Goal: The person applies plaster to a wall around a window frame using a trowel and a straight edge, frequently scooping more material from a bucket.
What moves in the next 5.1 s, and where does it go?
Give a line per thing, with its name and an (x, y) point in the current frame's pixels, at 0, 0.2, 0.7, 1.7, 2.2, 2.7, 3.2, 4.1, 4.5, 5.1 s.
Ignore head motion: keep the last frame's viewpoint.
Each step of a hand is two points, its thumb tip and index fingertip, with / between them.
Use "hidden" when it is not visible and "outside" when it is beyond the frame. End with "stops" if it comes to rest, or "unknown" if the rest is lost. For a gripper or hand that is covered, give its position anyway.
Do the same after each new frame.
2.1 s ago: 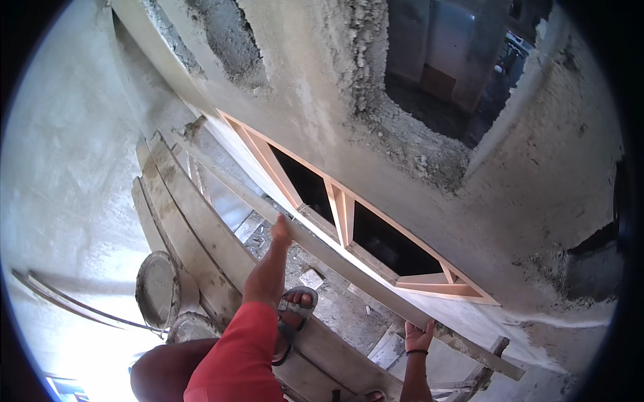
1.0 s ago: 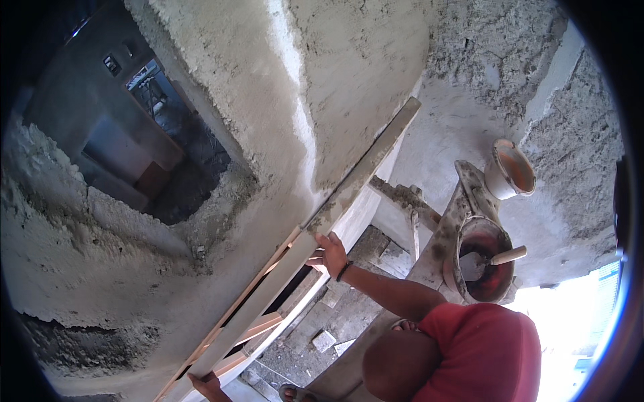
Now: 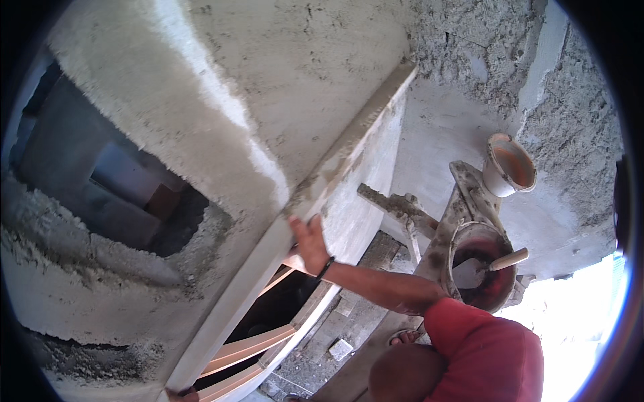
long metal straight edge: (248, 282) (242, 288) (274, 289) (265, 287) (263, 283) (238, 295) (215, 304) (257, 284) (259, 289) (243, 292)
left hand: (162, 385)/(166, 378) (159, 391)/(165, 385) (199, 374)/(201, 364) (185, 377)/(189, 368) (176, 380)/(180, 368) (160, 386)/(165, 374) (149, 394)/(155, 383) (173, 383)/(179, 374) (172, 379)/(178, 372) (157, 388)/(164, 378)
right hand: (290, 216)/(295, 221) (287, 227)/(293, 229) (323, 217)/(325, 224) (318, 212)/(317, 215) (317, 199)/(313, 205) (312, 182)/(308, 187) (284, 181)/(283, 190) (316, 183)/(317, 193) (311, 198)/(318, 208) (308, 175)/(312, 189)

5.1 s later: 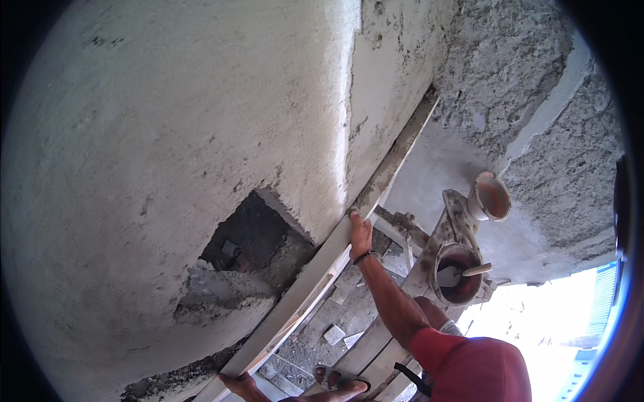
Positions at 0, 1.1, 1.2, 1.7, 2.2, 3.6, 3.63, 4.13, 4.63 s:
long metal straight edge: (304, 289) (283, 304) (296, 292) (269, 321) (267, 332) (265, 323) (262, 322) (275, 330) (296, 302)
left hand: (217, 375)/(219, 365) (203, 385)/(204, 380) (220, 373)/(219, 367) (189, 398)/(190, 391) (194, 399)/(190, 394) outside/(184, 394) outside/(182, 395) (189, 399)/(196, 394) (209, 380)/(215, 372)
right hand: (354, 213)/(353, 221) (332, 235)/(337, 234) (344, 221)/(347, 224) (315, 252)/(323, 246) (313, 269)/(320, 264) (322, 234)/(326, 236) (316, 239)/(321, 241) (331, 248)/(335, 248) (351, 221)/(352, 227)

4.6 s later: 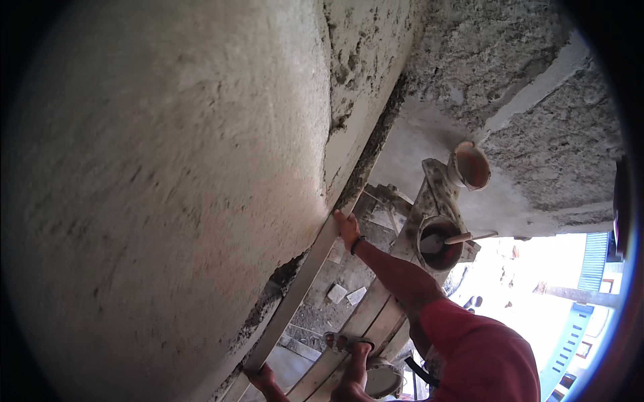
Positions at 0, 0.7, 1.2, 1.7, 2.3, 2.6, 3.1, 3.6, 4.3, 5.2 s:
long metal straight edge: (299, 288) (290, 294) (262, 331) (274, 327) (276, 317) (250, 346) (238, 370) (293, 360) (298, 310) (281, 304)
left hand: (242, 367)/(245, 359) (227, 382)/(230, 369) outside/(211, 393) (217, 399)/(220, 390) (216, 397)/(218, 386) outside outside outside (239, 390)/(241, 379) (220, 392)/(222, 380)
right hand: (337, 211)/(338, 215) (333, 204)/(337, 210) (301, 253)/(314, 257) (315, 252)/(317, 255) (319, 229)/(321, 232) (284, 276)/(299, 274) (253, 367)/(270, 348) (345, 291)/(341, 291) (339, 228)/(334, 234) (335, 197)/(334, 204)

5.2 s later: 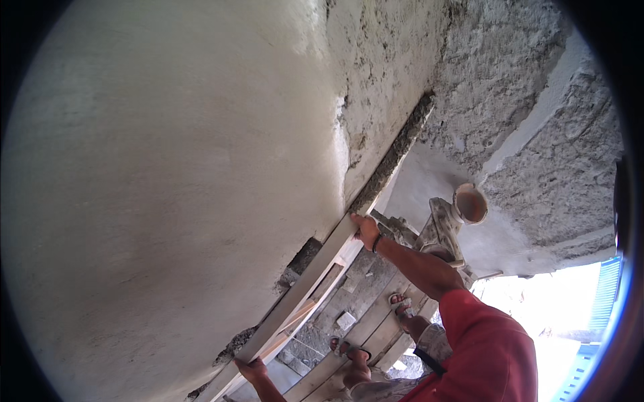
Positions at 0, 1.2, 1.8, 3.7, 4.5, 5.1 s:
long metal straight edge: (303, 286) (285, 306) (324, 330) (331, 305) (340, 287) (340, 287)
left hand: (232, 361)/(236, 351) (217, 377)/(225, 377) (253, 386)/(258, 379) (310, 327)/(303, 323) (344, 293)/(337, 287) (343, 293)/(336, 287)
right hand: (352, 214)/(351, 220) (335, 236)/(336, 238) (365, 278)/(362, 280) (349, 276)/(349, 274) (348, 277)/(349, 277) (471, 243)/(468, 244)

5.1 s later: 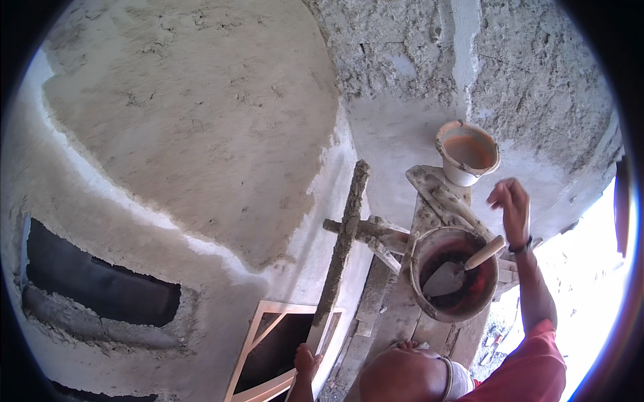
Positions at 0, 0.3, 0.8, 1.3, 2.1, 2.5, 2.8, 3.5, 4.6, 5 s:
wooden-handled trowel: (460, 269) (460, 269) (460, 269) (460, 269) (462, 271) (469, 227) (430, 178) (337, 314) (350, 275) (346, 257)
right hand: (503, 186)/(498, 193) (486, 226)/(487, 210) (481, 221)/(485, 219) (480, 221)/(481, 217) (486, 267)/(480, 250) (513, 234)/(497, 225) (462, 190)/(458, 178) (358, 319)/(356, 313) (357, 287)/(364, 280) (356, 274)/(363, 267)

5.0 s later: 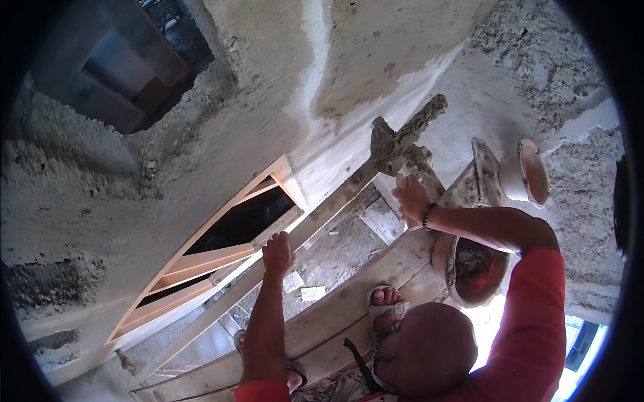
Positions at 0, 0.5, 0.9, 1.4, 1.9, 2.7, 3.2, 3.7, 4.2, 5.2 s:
wooden-handled trowel: (393, 167) (491, 259) (423, 212) (381, 182) (402, 157) (505, 233) (392, 177) (416, 149) (454, 147) (423, 142)
right hand: (395, 191)/(402, 189) (491, 288)/(483, 284) (443, 243)/(440, 238) (388, 210)/(388, 204) (405, 174)/(411, 174) (513, 266)/(503, 263) (404, 191)/(406, 189) (423, 157)/(428, 155) (470, 171)/(473, 167) (432, 156)/(433, 151)

